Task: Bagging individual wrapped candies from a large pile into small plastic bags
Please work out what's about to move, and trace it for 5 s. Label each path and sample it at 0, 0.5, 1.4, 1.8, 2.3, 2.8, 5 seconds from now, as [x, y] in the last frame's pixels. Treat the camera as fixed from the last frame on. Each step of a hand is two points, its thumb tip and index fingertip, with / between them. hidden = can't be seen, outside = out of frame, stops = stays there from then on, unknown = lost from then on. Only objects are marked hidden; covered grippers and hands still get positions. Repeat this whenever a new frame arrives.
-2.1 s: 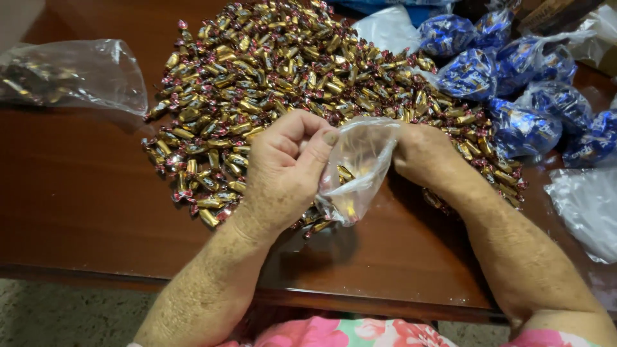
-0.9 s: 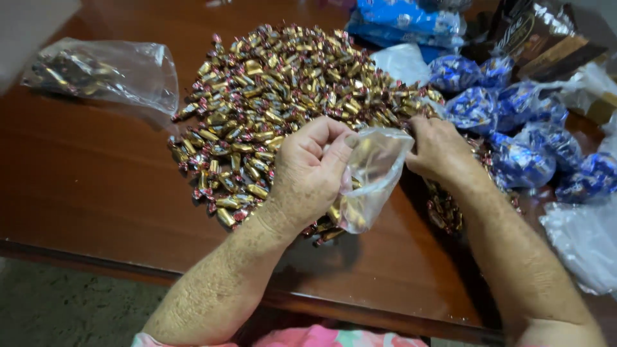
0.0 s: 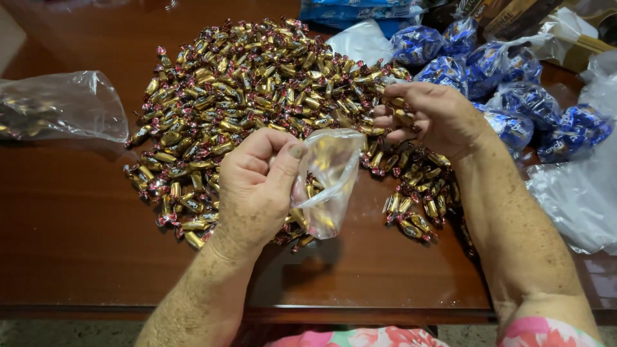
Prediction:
small clear plastic bag with gold candies: [328, 181] [325, 184] [322, 183] [320, 188] [308, 193] [296, 196] [52, 147]
stack of empty clear plastic bags: [577, 204] [577, 204] [577, 204] [577, 204] [577, 204] [577, 204] [578, 190]
handful of gold-wrapped candies: [401, 114] [395, 120] [386, 130] [423, 109] [313, 93] [295, 160] hidden
left hand: [301, 144]/[310, 151] [302, 147]/[312, 157] [298, 145]/[309, 155] [301, 147]/[310, 158] [289, 138]/[295, 152] [280, 134]/[287, 144] unknown
right hand: [409, 91]/[388, 93] [359, 111]/[366, 116] [383, 137]/[387, 135] [417, 109]/[409, 106] [294, 113]/[298, 97] [310, 167]/[298, 154] [580, 193]/[581, 190]

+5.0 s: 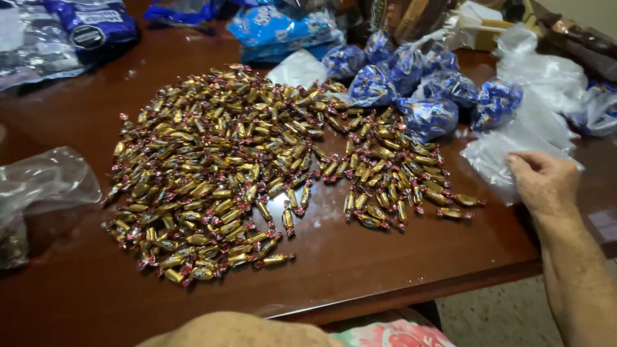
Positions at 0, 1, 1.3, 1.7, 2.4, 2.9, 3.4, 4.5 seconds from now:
small clear plastic bag: hidden [324, 163] [328, 164] [333, 171] [295, 161] [299, 129] [326, 152] [315, 166]
stack of empty clear plastic bags: [511, 154] [439, 178] [491, 166] [497, 136] [524, 153] [504, 141] [485, 147] [491, 124]
loose empty clear plastic bag: hidden hidden hidden hidden [388, 136] [421, 146] [503, 170] [503, 170]
right hand: [512, 156]/[513, 154] [394, 195]/[399, 152] [495, 174]/[494, 165] [492, 142]/[494, 135] [439, 116]/[435, 124] [481, 153]/[481, 146] [330, 204]/[326, 192] [486, 129]/[482, 113]

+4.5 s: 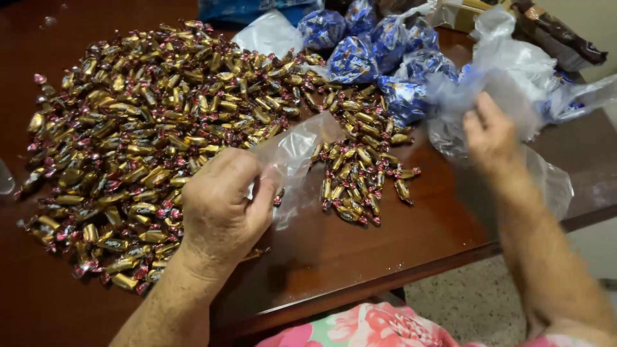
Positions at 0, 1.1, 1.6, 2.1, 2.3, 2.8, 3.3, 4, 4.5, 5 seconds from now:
small clear plastic bag: [297, 152] [298, 152] [266, 121] [268, 124] [270, 123] [185, 99] [126, 120] [152, 124] [163, 126] [166, 127]
stack of empty clear plastic bags: [477, 111] [463, 143] stops
left hand: [267, 167]/[256, 179] [262, 151]/[254, 153] [214, 132]/[200, 148] [224, 134]/[212, 152] [225, 134]/[213, 152] [88, 129]/[63, 104] [41, 136]/[42, 120] [98, 110]/[106, 113] [112, 115]/[120, 117] [131, 117]/[135, 122]
right hand: [469, 116]/[465, 99] [453, 202]/[442, 189] [332, 141]/[323, 107] [370, 101]/[362, 85] [372, 98]/[375, 85] [335, 178]/[325, 137] [269, 153]/[273, 102] [304, 95]/[286, 100] [295, 142]/[292, 124] [289, 137]/[288, 133]

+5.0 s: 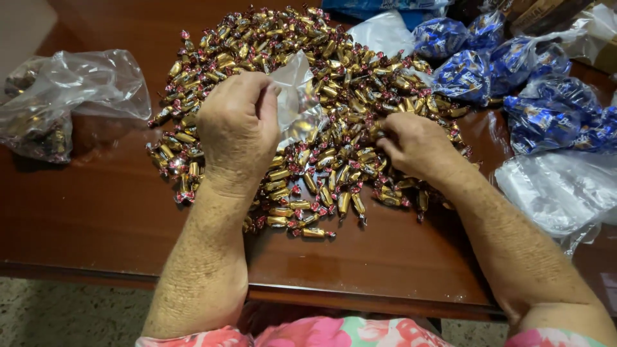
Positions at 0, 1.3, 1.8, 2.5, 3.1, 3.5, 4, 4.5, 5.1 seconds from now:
small clear plastic bag: [296, 98] [297, 101] [332, 138] [325, 91] [340, 137] [323, 159] [317, 131] [288, 87] [344, 106]
left hand: [272, 83]/[274, 88] [338, 126]/[349, 129] [327, 120]/[330, 122] [362, 157]/[364, 164] [328, 128]/[329, 132] [315, 126]/[314, 133] [283, 123]/[270, 134] [234, 82]/[232, 92] [301, 107]/[303, 107]
right hand: [383, 137]/[382, 133] [339, 139]/[342, 143] [374, 120]/[362, 126] [360, 98]/[346, 116] [318, 95]/[343, 117] [344, 117]/[346, 128] [325, 77]/[334, 82] [340, 43]/[373, 61] [390, 188]/[376, 155]

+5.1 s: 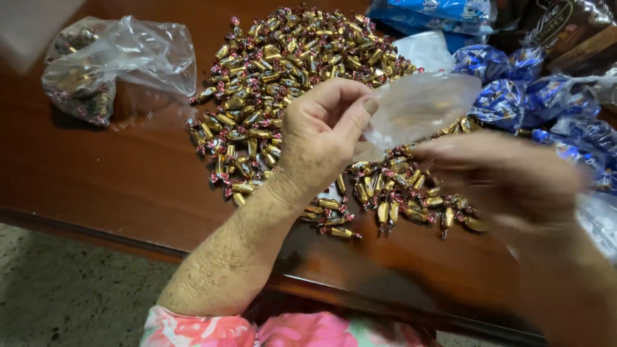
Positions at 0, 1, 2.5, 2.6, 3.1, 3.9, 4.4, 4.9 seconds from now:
small clear plastic bag: [419, 108] [377, 110] [383, 123] [384, 123] [387, 126] [363, 137] [365, 129] [374, 111]
handful of gold-wrapped candies: hidden [435, 132] [418, 139] [415, 146] [464, 109] [364, 101] [372, 105] hidden
left hand: [376, 104]/[377, 104] [359, 91]/[363, 93] [374, 106]/[374, 112] [375, 107]/[375, 113] [377, 109]/[378, 118] [336, 87]/[341, 101] [336, 81]/[339, 92] [324, 72]/[329, 83]
right hand: [453, 191]/[445, 159] [420, 131]/[426, 127] [415, 146]/[412, 146] [409, 154]/[407, 141] [458, 106]/[456, 102] [371, 102]/[381, 103] [371, 115]/[358, 85] [358, 102]/[354, 105]

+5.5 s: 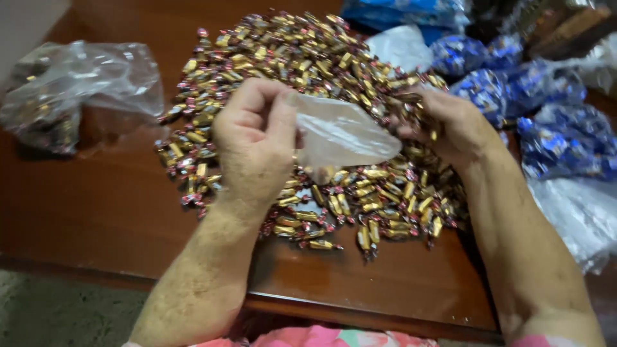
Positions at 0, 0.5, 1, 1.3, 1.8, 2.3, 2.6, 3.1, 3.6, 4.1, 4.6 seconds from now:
small clear plastic bag: [339, 135] [341, 137] [355, 152] [357, 164] [341, 151] [326, 139] [316, 132] [337, 119] [336, 118] [337, 118] [353, 134]
handful of gold-wrapped candies: [413, 111] [414, 110] [423, 100] [407, 169] [348, 137] [363, 113] hidden hidden hidden hidden hidden
handful of gold-wrapped candies: hidden hidden hidden hidden hidden hidden hidden [384, 153] [408, 133] [397, 136] [415, 120]
left hand: [292, 95]/[295, 106] [296, 96]/[297, 108] [318, 109]/[319, 119] [336, 129]/[335, 129] [332, 145]/[346, 135] [290, 114]/[310, 106] [299, 96]/[266, 118] [306, 130]/[303, 121] [312, 112]/[300, 120] [315, 113]/[303, 123] [323, 116]/[325, 116]
right hand: [415, 101]/[398, 94] [413, 122]/[402, 87] [409, 113]/[406, 84] [362, 166]/[356, 140] [354, 157]/[342, 154] [334, 135]/[353, 128] [342, 116]/[339, 121] [374, 166]/[377, 151] [416, 114]/[402, 118] [384, 140]/[376, 125] [418, 111]/[411, 109]

